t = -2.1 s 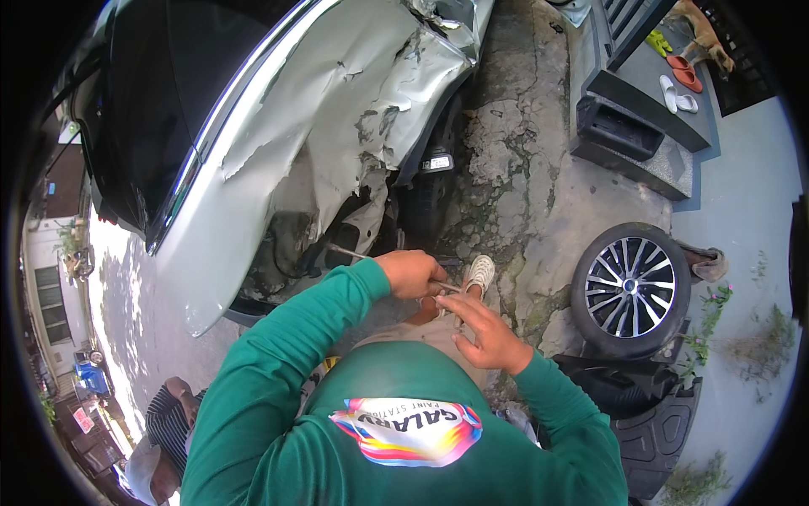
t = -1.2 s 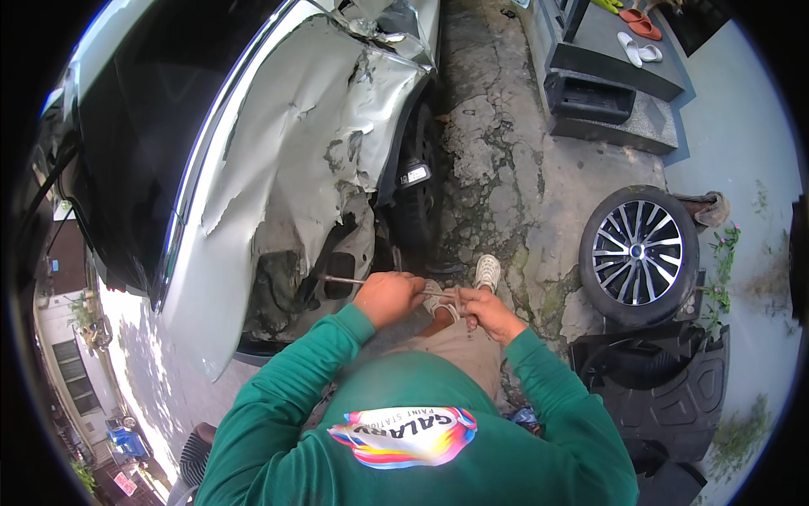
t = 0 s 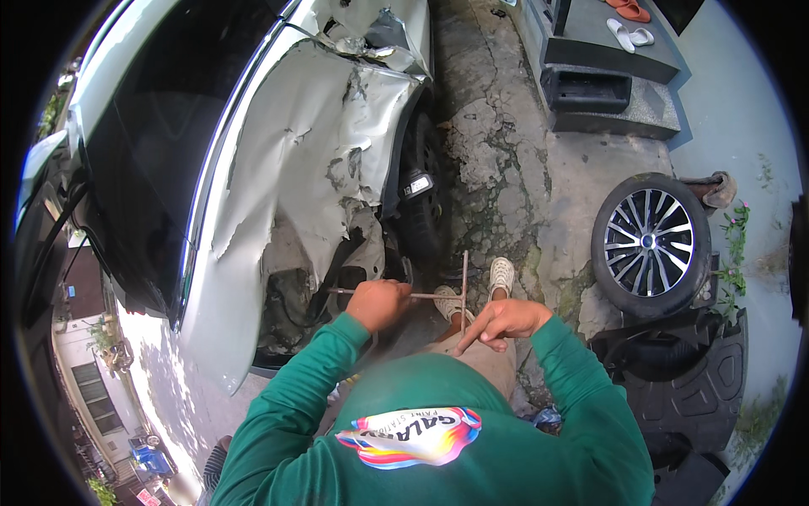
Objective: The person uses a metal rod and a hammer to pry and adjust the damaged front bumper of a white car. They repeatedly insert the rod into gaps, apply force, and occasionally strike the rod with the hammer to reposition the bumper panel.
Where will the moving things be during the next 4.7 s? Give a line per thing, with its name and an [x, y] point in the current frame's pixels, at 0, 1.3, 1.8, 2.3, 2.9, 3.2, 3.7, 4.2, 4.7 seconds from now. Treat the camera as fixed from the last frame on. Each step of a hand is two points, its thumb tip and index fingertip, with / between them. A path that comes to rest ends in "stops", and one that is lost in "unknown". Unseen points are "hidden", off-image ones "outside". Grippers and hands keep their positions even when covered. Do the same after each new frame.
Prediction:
metal T-handle wrench: [415, 296] [395, 294] [386, 285] [396, 291] [417, 281] [418, 267] [409, 262] [409, 261] hidden
left hand: [411, 301]/[400, 297] [396, 299]/[392, 294] [353, 292]/[358, 285] [346, 287]/[350, 278] [387, 258]/[396, 267] [369, 247]/[376, 256] [360, 244]/[364, 253] [399, 249]/[409, 258] [393, 255]/[396, 261]
right hand: [488, 330]/[458, 331] [420, 304]/[425, 299] [419, 294]/[422, 287] [427, 298]/[428, 291] [424, 298]/[420, 283] [456, 266]/[438, 265] [438, 263]/[433, 261] [448, 270]/[430, 252] [405, 269]/[404, 268]

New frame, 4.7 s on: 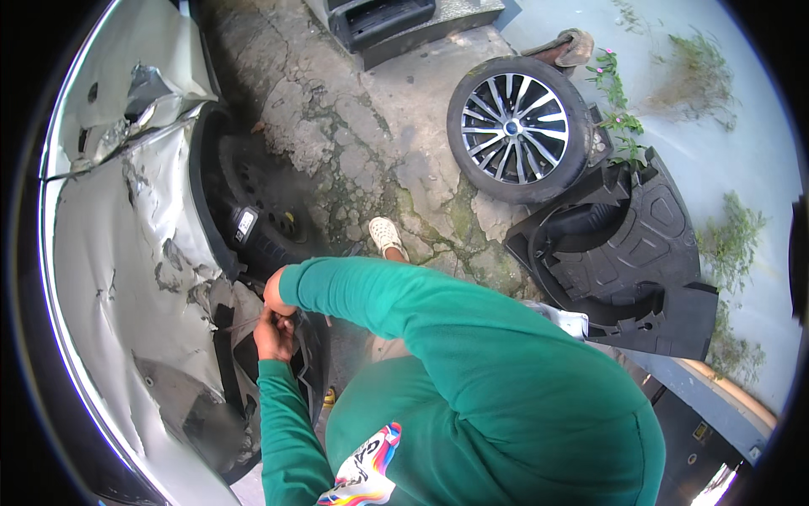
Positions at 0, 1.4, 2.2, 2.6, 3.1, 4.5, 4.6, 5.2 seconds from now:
metal T-handle wrench: hidden [267, 271] [256, 302] [261, 294] [266, 274] hidden hidden [244, 290]
left hand: [265, 303]/[272, 306] [235, 294]/[244, 298] [225, 314]/[228, 304] [235, 305]/[240, 305] [237, 298]/[242, 300] [266, 395]/[250, 393] [260, 391]/[242, 393] [246, 371]/[233, 395]
right hand: [283, 310]/[283, 307] [268, 301]/[268, 295] [281, 293]/[280, 286] [278, 287]/[279, 278] [288, 268]/[288, 256] [290, 271]/[284, 256] [282, 281]/[272, 267] [243, 283]/[209, 307]

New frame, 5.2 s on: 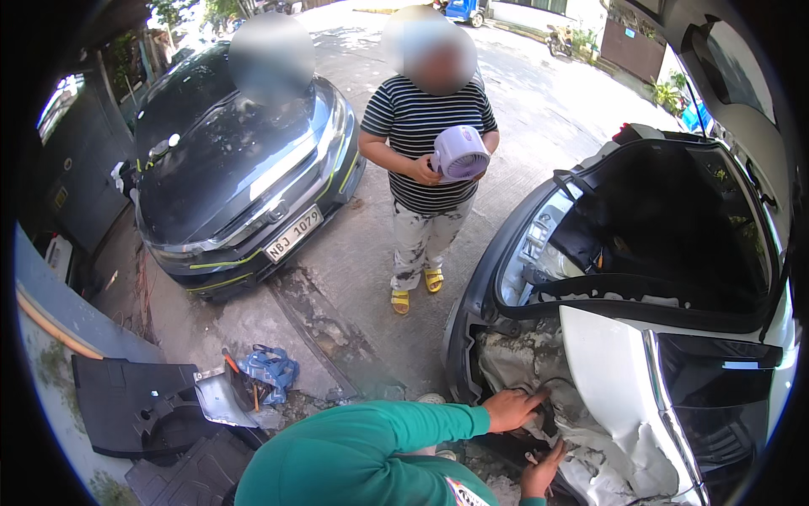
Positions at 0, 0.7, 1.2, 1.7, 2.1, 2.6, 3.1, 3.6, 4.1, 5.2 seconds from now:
metal T-handle wrench: [532, 458] [538, 442] outside outside outside outside outside [487, 505] [471, 470] [466, 470]
black plastic bumper bracket: [547, 415] [532, 422] hidden hidden hidden [476, 432] [506, 435] [411, 453] [308, 454] [268, 482]
left hand: [531, 415]/[544, 387] [527, 417]/[527, 411] [431, 427]/[431, 417] [490, 422]/[486, 420] [499, 418]/[497, 420] [468, 439]/[466, 443] [507, 445]/[496, 437] [400, 448]/[388, 441] [312, 462]/[300, 462] [261, 478]/[253, 478]
right hand: [533, 460]/[561, 438] [533, 442]/[549, 426] outside outside outside outside outside outside [480, 484]/[480, 480] [469, 486]/[474, 485]

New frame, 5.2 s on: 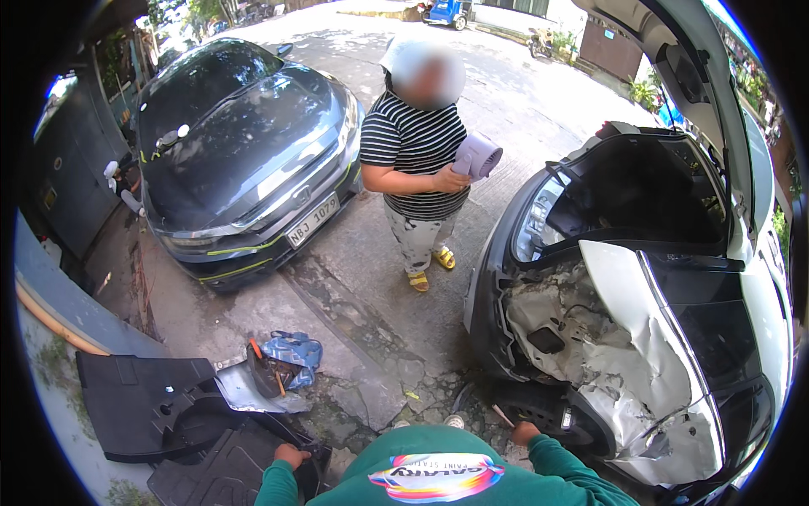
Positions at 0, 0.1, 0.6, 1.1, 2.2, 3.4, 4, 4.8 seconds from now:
metal T-handle wrench: [504, 417] [497, 417] [495, 425] [494, 428] [506, 384] [492, 277] [444, 385] [436, 284]
black plastic bumper bracket: [315, 458] [313, 459] [314, 466] [314, 462] [315, 460] [254, 342] [318, 444] [310, 451]
left hand: [310, 454]/[299, 456] [309, 455]/[298, 458] [309, 463]/[298, 468] [311, 456]/[301, 462] [310, 455]/[300, 459] [252, 368]/[241, 370] [309, 432]/[298, 433] [304, 443]/[294, 445]
right hand: [510, 432]/[512, 432] [504, 432]/[506, 432] [499, 439]/[502, 438] [500, 444]/[501, 443] [494, 399]/[485, 385] [468, 300]/[440, 263] [450, 403]/[434, 387] [431, 312]/[420, 301]

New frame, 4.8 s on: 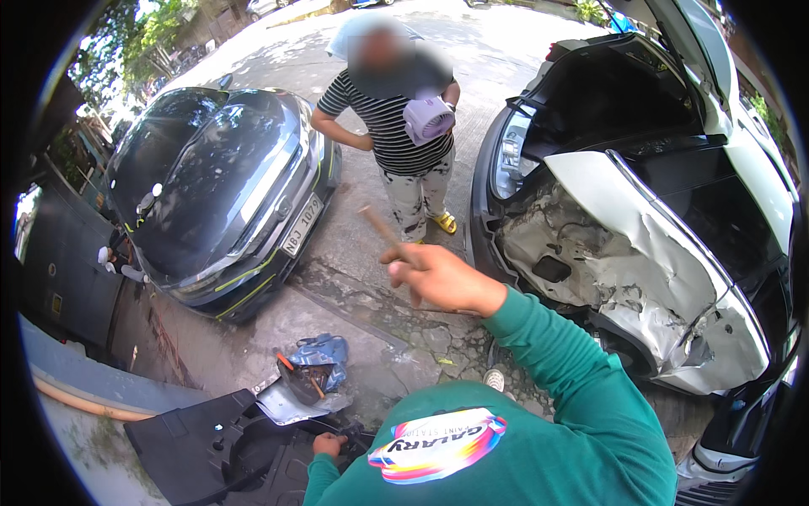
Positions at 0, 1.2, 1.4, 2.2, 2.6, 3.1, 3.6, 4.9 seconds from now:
metal T-handle wrench: [394, 243] hidden [180, 457] [437, 347] [388, 325] [419, 261] [498, 363] [388, 314]
black plastic bumper bracket: [354, 444] hidden hidden [368, 445] [356, 454] [362, 455] [353, 451] [362, 355]
left hand: [346, 439]/[338, 443] [352, 453]/[346, 459] [358, 461]/[351, 466] [365, 449]/[357, 451] [352, 449]/[345, 452] [349, 458]/[343, 461] [345, 449]/[337, 451] [358, 353]/[349, 359]

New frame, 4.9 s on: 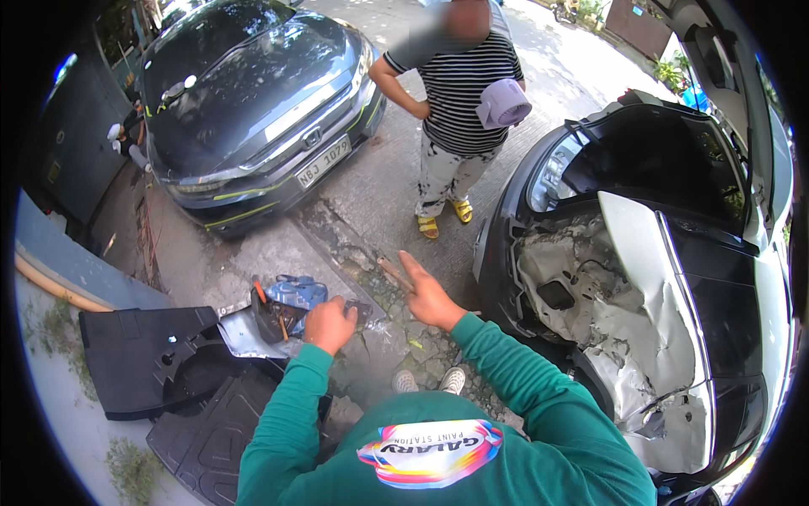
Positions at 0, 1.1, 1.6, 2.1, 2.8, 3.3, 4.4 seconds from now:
metal T-handle wrench: [399, 278] [476, 375] [499, 367] [497, 372] [485, 387] [499, 424] outside
black plastic bumper bracket: [356, 311] [306, 405] [310, 407] [311, 409] [345, 380] [488, 400] outside
left hand: [353, 308]/[340, 310] [303, 401]/[289, 398] [308, 405]/[298, 406] [306, 408]/[297, 410] [339, 377]/[330, 369] [488, 367]/[488, 362] [523, 411]/[521, 408]
right hand: [416, 288]/[406, 250] [482, 387]/[479, 375] [501, 381]/[498, 373] [502, 387]/[502, 382] [491, 399]/[489, 390] [498, 439]/[504, 430] outside

